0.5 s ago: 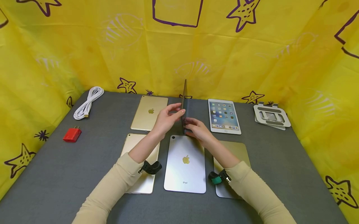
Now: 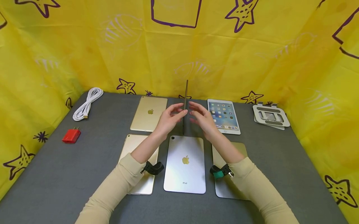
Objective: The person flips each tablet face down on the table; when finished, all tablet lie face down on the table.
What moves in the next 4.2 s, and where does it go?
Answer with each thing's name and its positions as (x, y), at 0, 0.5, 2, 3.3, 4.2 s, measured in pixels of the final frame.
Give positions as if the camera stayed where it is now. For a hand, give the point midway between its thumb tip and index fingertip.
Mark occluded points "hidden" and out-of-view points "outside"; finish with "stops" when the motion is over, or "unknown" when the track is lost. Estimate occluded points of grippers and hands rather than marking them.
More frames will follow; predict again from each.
dark gray tablet with black front: (185, 106) (186, 106) (192, 110) (186, 115) (186, 115)
left hand: (183, 108) (183, 108) (178, 124) (173, 125) (173, 124)
right hand: (188, 107) (187, 103) (203, 111) (198, 124) (197, 125)

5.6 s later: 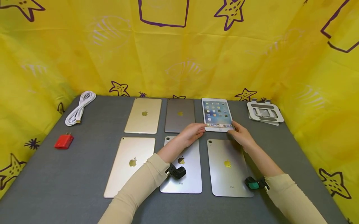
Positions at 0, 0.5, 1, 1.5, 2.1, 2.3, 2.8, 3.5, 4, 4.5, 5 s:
gold tablet with white front: (217, 114) (216, 113) (209, 112) (212, 110) (212, 109) (212, 109) (213, 107) (218, 110) (220, 113) (218, 116) (218, 117)
left hand: (204, 125) (208, 121) (209, 110) (212, 110) (211, 111) (211, 111) (211, 115) (211, 128) stops
right hand: (229, 126) (227, 128) (210, 126) (215, 107) (213, 100) (213, 99) (215, 101) (226, 106) (233, 112) (234, 121) (229, 125)

